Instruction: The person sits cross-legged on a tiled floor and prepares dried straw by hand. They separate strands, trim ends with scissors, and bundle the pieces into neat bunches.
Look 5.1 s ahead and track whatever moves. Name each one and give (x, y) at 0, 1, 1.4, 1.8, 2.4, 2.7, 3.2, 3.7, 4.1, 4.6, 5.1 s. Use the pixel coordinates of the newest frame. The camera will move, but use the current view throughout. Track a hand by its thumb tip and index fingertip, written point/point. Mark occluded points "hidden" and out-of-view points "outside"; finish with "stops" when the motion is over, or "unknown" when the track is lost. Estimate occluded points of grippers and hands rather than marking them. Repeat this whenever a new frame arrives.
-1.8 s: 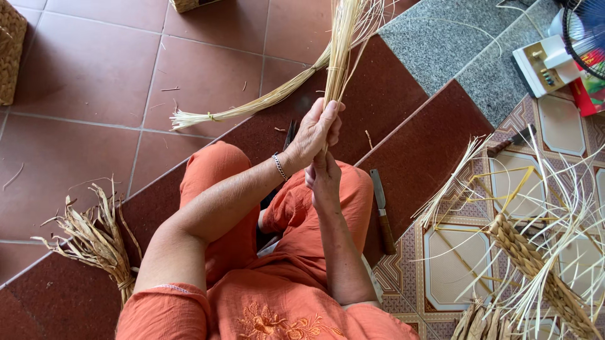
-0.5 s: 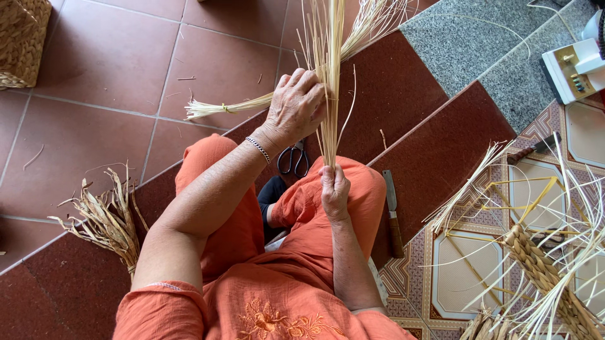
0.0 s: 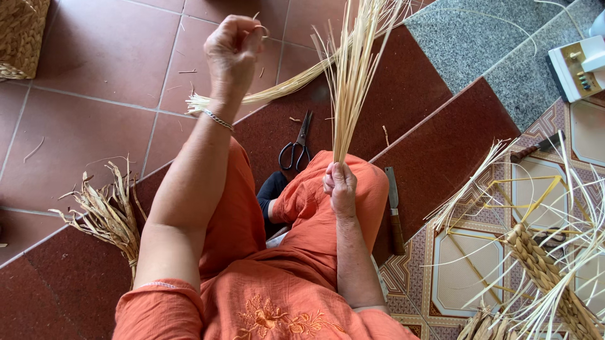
loose bunch of pale straw: (350, 85) (365, 86) (380, 90) (362, 90) (337, 81) (339, 82) (339, 87) (331, 86) (333, 88) (337, 88) (341, 89)
left hand: (261, 34)/(259, 23) (328, 151)/(329, 150) (317, 173)/(313, 174) (305, 122)/(304, 89) (327, 110)/(329, 103) (326, 112)/(328, 105) (326, 112)/(328, 104) (328, 108)/(332, 107) (328, 106)/(333, 100) (330, 112)/(332, 104) (303, 75)/(308, 76)
right hand: (338, 164)/(328, 174) (347, 152)/(332, 158) (359, 149)/(341, 149) (345, 147)/(335, 151) (328, 151)/(315, 152) (340, 148)/(318, 154) (337, 151)/(317, 154) (335, 150)/(314, 156) (337, 151)/(314, 155) (336, 153)/(319, 156) (337, 152)/(325, 155)

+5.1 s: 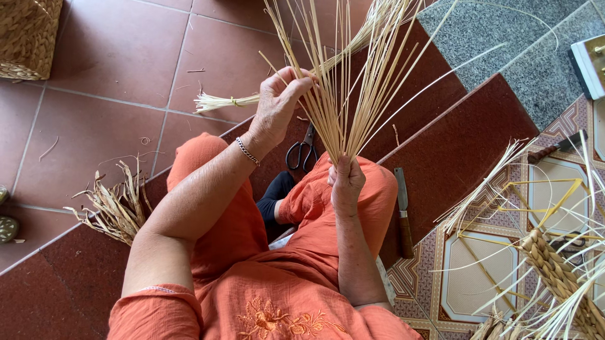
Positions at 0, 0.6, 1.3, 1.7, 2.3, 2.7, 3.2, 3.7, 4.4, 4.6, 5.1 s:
loose bunch of pale straw: (347, 94) (341, 95) (356, 94) (348, 90) (355, 87) (352, 81) (381, 71) (344, 66) (348, 66) (371, 72) (338, 80)
left hand: (307, 81)/(312, 81) (262, 39)/(262, 47) (125, 19)/(147, 30) (335, 125)/(328, 103) (270, 52)/(275, 54) (221, 26)/(221, 23) (301, 93)/(305, 87) (307, 86)/(316, 72) (322, 94)/(316, 95) (302, 74)/(299, 79) (315, 85)/(311, 88)
right hand: (344, 159)/(331, 161) (344, 159)/(331, 163) (352, 156)/(340, 161) (345, 150)/(339, 160) (353, 150)/(341, 157) (353, 146)/(338, 154) (368, 125)/(347, 130) (339, 119)/(312, 121) (342, 125)/(317, 124) (362, 127)/(336, 128) (336, 134)/(318, 145)

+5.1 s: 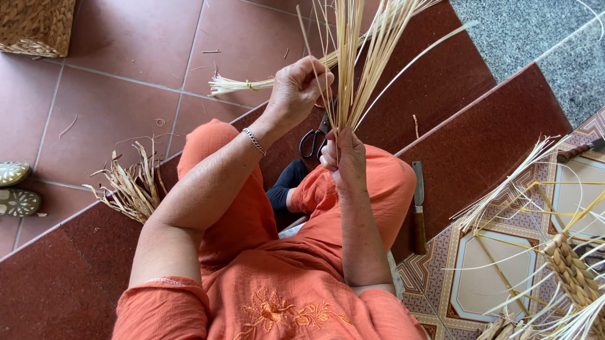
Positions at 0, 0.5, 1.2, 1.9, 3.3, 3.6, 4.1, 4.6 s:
loose bunch of pale straw: (356, 71) (368, 68) (359, 70) (360, 74) (354, 75) (330, 65) (302, 74) (249, 77)
left hand: (331, 75)/(327, 79) (337, 90)/(333, 94) (346, 120)/(351, 98) (347, 103)/(352, 104) (355, 122)/(360, 113) (350, 102)/(359, 90) (327, 82)/(334, 87) (233, 44)/(237, 66)
right hand: (351, 130)/(331, 140) (360, 129)/(343, 146) (347, 131)/(337, 148) (357, 134)/(337, 143) (353, 131)/(338, 140) (339, 131)/(312, 149) (343, 110)/(309, 99) (271, 148)/(276, 151)

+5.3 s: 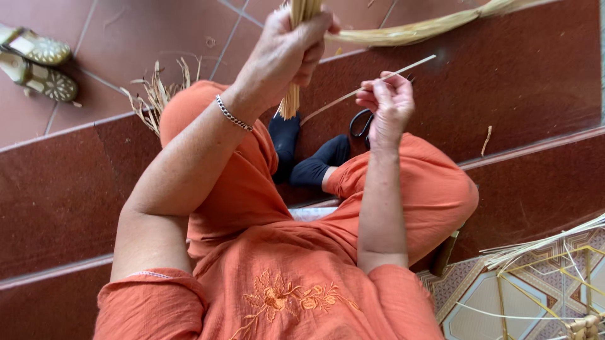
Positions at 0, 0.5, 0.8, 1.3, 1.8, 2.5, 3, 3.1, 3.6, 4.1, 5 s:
loose bunch of pale straw: (302, 24) (325, 56) (332, 53) (308, 36) (429, 8) (388, 16) (363, 20) (348, 13) outside (169, 106) outside
tied bundle of brown dried fibres: (156, 102) (156, 102) (156, 102) (156, 102) (156, 102) (156, 102) (156, 102) (156, 102) (156, 102) (156, 102) outside
black scissors: (365, 121) (365, 121) (365, 121) (365, 121) (365, 121) hidden hidden hidden hidden hidden (388, 94)
single pale straw strand: (369, 87) (392, 95) (328, 96) hidden hidden hidden hidden hidden hidden hidden hidden
left hand: (322, 19)/(329, 37) (338, 76)/(339, 96) (338, 63)/(339, 77) (323, 38)/(338, 43) (439, 69)/(461, 40) (490, 86)/(480, 108) (468, 32)/(484, 12) (455, 26)/(455, 8) (178, 43)/(177, 42) (175, 132)/(166, 129) outside
right hand: (379, 78)/(385, 71) (379, 105)/(381, 110) (323, 98)/(323, 99) (376, 98)/(340, 79) (499, 68)/(450, 22) outside outside outside (299, 7)/(299, 11) (320, 56)/(324, 59) (366, 113)/(396, 108)

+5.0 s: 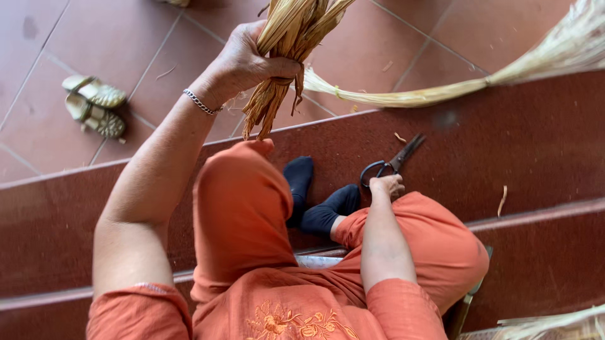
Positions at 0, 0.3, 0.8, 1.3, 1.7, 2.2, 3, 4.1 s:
loose bunch of pale straw: (282, 21) (361, 52) (312, 121) (306, 123) (304, 120) (237, 91) (128, 197) (452, 100)
tied bundle of brown dried fibres: (284, 57) (356, 90) (300, 148) (295, 151) (294, 150) (238, 105) (162, 188) (162, 188)
black scissors: (392, 165) (392, 171) (425, 195) (321, 215) (326, 200) (408, 171) (410, 162) (403, 201)
left hand: (297, 69)/(298, 48) (369, 96)/(372, 80) (316, 155)/(309, 142) (311, 155)/(308, 144) (310, 154)/(309, 141) (246, 112)/(242, 94) (154, 218)/(140, 221) (393, 108)/(381, 110)
right hand: (372, 179)/(402, 176) (375, 176)/(403, 175) (427, 192)/(417, 183) (338, 205)/(307, 210) (338, 190)/(312, 200) (394, 165)/(401, 174) (387, 160)/(404, 150) (397, 110)/(397, 107)

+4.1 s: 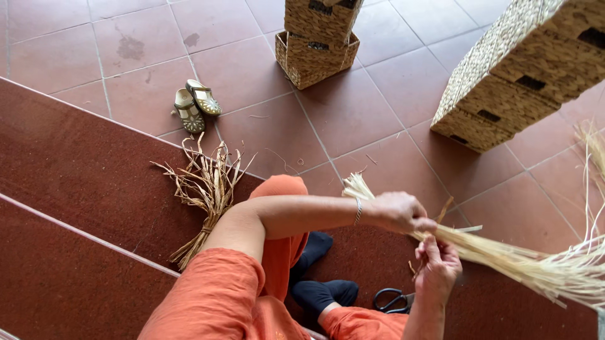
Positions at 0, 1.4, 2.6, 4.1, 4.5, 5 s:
loose bunch of pale straw: (477, 250) (465, 247) (513, 292) (509, 295) (503, 287) (503, 290)
thin brown fibre strip: (437, 223) (483, 234) (462, 263) (462, 298) (458, 289) (458, 294)
left hand: (434, 230)/(420, 228) (478, 245)/(467, 239) (465, 269)/(458, 270) (457, 301)/(470, 290) (457, 292)/(458, 285) (462, 290)/(454, 285)
right hand: (431, 236)/(432, 234) (495, 233)/(503, 234) (475, 290)/(477, 279) (458, 292)/(465, 294) stops

